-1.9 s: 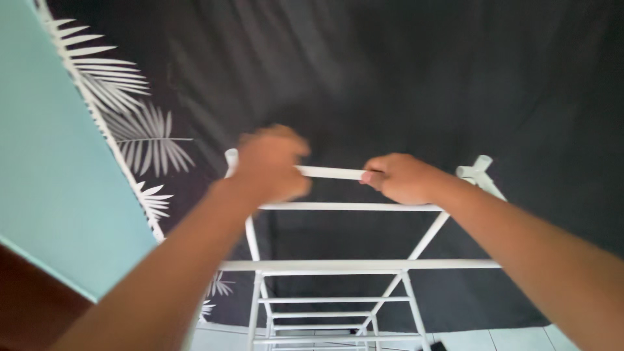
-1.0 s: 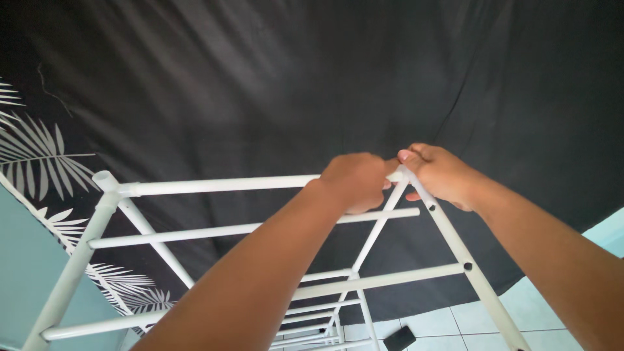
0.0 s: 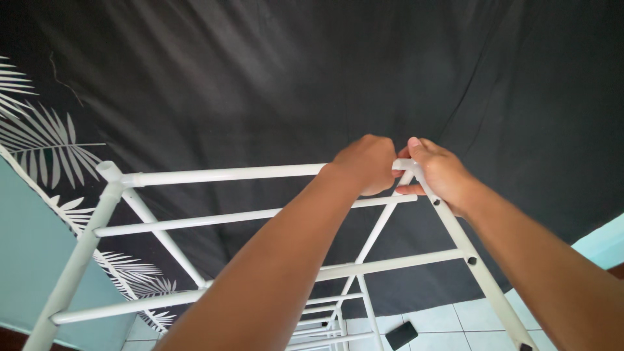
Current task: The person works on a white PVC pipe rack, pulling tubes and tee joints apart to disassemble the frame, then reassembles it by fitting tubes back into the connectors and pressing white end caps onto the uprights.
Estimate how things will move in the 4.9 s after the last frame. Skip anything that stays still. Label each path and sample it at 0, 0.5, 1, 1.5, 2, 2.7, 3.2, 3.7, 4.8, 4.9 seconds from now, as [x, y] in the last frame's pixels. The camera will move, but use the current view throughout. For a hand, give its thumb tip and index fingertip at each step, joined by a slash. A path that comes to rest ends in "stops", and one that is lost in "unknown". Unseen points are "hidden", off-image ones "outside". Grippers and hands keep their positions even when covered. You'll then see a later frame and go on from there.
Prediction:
white pipe rack: [317, 268] [326, 260] [313, 265] [290, 274] [278, 277] [286, 257] [292, 255] [291, 254] [265, 248] [262, 247]
thick white cross tube: [265, 172] [266, 167] [268, 164] [280, 153] stops
thin white shelf rod: [255, 214] [255, 214] [255, 214] [255, 214] [255, 214] [255, 214] [255, 214] [277, 183] [280, 188] [279, 188]
left hand: [390, 176]/[388, 171] [381, 173]/[388, 169] [395, 158]/[396, 148] [197, 132]/[186, 113] [124, 183]/[149, 203] [167, 159]/[171, 176] [172, 158]/[175, 181] [175, 156]/[179, 177] [398, 197]/[391, 200] [398, 197]/[401, 196]
right hand: [413, 139]/[398, 158] [410, 134]/[396, 151] [435, 125]/[414, 144] [428, 177]/[409, 193] [438, 171]/[428, 191] [442, 167]/[421, 156] [444, 166]/[426, 155] [441, 167]/[423, 158] [432, 171]/[411, 185] [431, 171]/[411, 190]

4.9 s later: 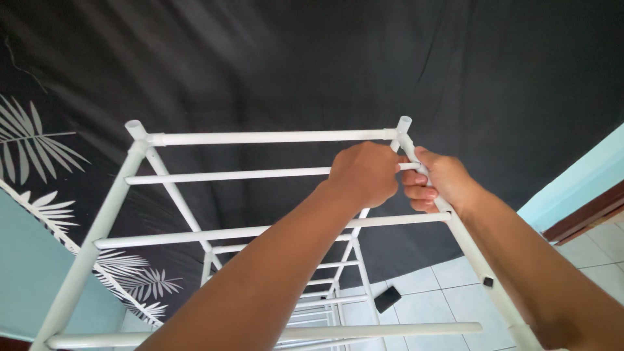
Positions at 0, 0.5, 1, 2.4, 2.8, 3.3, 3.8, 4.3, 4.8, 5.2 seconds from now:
white pipe rack: [258, 234] [259, 233] [260, 228] [262, 266] [272, 268] [282, 269] [290, 272] [290, 270] [296, 265] [283, 260]
thin white shelf rod: [288, 333] [288, 333] [288, 333] [254, 292] [255, 293] [259, 322] stops
left hand: [388, 175]/[391, 174] [392, 176]/[385, 177] [431, 225]/[418, 222] [438, 267]/[442, 277] [439, 270]/[430, 276] [472, 340]/[463, 321] outside/[449, 350] [460, 308]/[439, 270] [256, 208]/[243, 168] [273, 222]/[276, 212]
right hand: [417, 149]/[400, 167] [417, 151]/[410, 178] [429, 165]/[415, 183] [467, 229]/[451, 255] [463, 232]/[460, 260] [463, 231]/[458, 260] [460, 230]/[461, 261] [465, 235]/[462, 263] [464, 232]/[461, 260] [468, 228]/[462, 254]

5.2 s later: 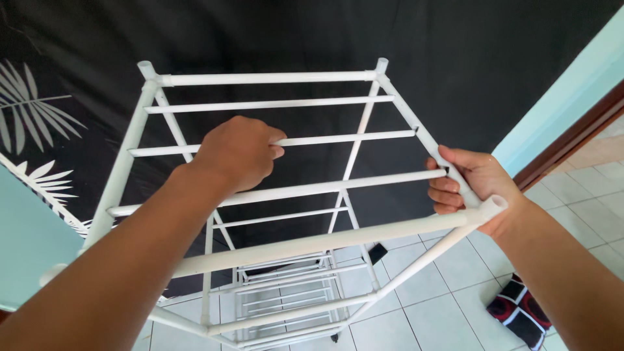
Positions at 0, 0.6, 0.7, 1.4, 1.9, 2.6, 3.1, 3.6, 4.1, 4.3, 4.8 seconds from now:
white pipe rack: [288, 192] [286, 198] [287, 200] [286, 227] [286, 222] [286, 221] [287, 221] [268, 228] [270, 228] [268, 231] [267, 232]
thin white shelf rod: [281, 193] [281, 193] [281, 193] [283, 193] [281, 193] [279, 191] [274, 188] [267, 197] stops
left hand: [278, 153]/[278, 148] [204, 128]/[178, 92] [179, 126]/[141, 95] [129, 177]/[138, 145] [129, 183]/[115, 144] [134, 182]/[133, 154] [258, 187]/[263, 152] [403, 186]/[406, 182] [400, 189]/[409, 183] [399, 188]/[407, 185] [402, 182]/[406, 182]
right hand: [441, 146]/[437, 167] [453, 145]/[429, 143] [465, 144]/[432, 143] [452, 159]/[432, 141] [453, 163]/[434, 152] [440, 164]/[435, 148] [438, 166]/[433, 153] [447, 164]/[426, 154] stops

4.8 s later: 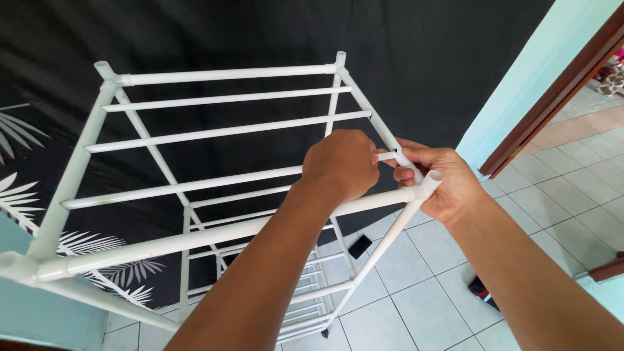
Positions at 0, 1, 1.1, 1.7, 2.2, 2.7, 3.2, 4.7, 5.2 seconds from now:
white pipe rack: [244, 224] [241, 224] [241, 222] [242, 204] [244, 206] [262, 207] [258, 204] [258, 217] [253, 216]
left hand: [367, 167]/[372, 167] [370, 164]/[371, 163] [369, 165]/[371, 163] [366, 126]/[369, 130] [349, 130]/[350, 121] [207, 79]/[179, 74] [105, 120]/[108, 102] [10, 118]/[109, 132] outside/[93, 156]
right hand: [407, 150]/[388, 140] [406, 151]/[389, 140] [404, 149]/[388, 139] [400, 138]/[383, 150] [369, 113]/[366, 123] [369, 113]/[357, 102] [373, 113]/[356, 99] [402, 94]/[367, 104] [420, 104]/[380, 122]

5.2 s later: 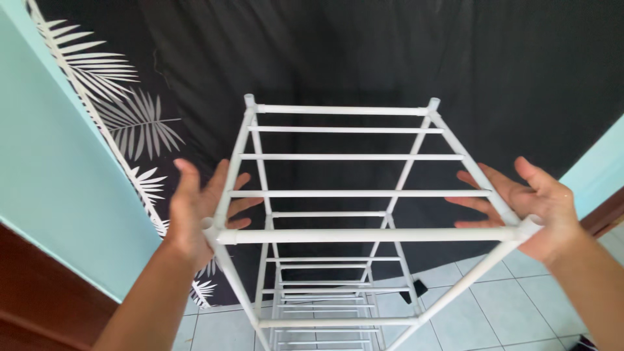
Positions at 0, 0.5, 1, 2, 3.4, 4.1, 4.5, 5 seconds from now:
white pipe rack: [336, 234] [341, 231] [334, 213] [344, 192] [337, 227] [344, 239] stops
left hand: [174, 161]/[227, 164] [174, 158]/[226, 164] [211, 108]/[228, 123] [228, 88]/[236, 101] [190, 131]/[209, 154] [189, 211]/[214, 224] [194, 206]/[215, 208] [194, 212]/[221, 182]
right hand: [517, 155]/[468, 167] [517, 154]/[466, 166] [499, 104]/[454, 124] [464, 96]/[427, 105] [492, 118]/[461, 139] [530, 205]/[498, 231] [524, 201]/[495, 205] [524, 193]/[485, 180]

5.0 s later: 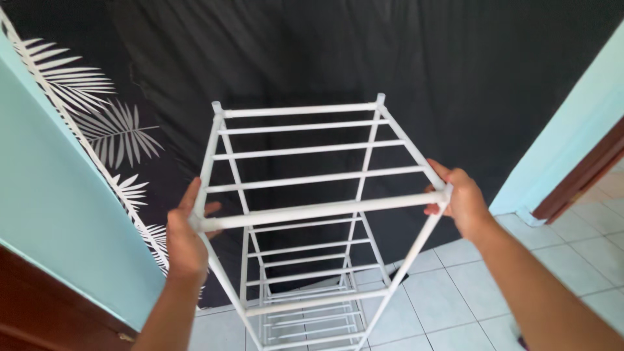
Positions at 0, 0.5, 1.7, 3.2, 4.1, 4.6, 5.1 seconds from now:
white pipe rack: [307, 219] [329, 231] hidden hidden hidden hidden hidden
left hand: [176, 206]/[198, 180] [409, 234]/[422, 207] unknown
right hand: [452, 173]/[426, 166] [510, 235]/[509, 202] unknown

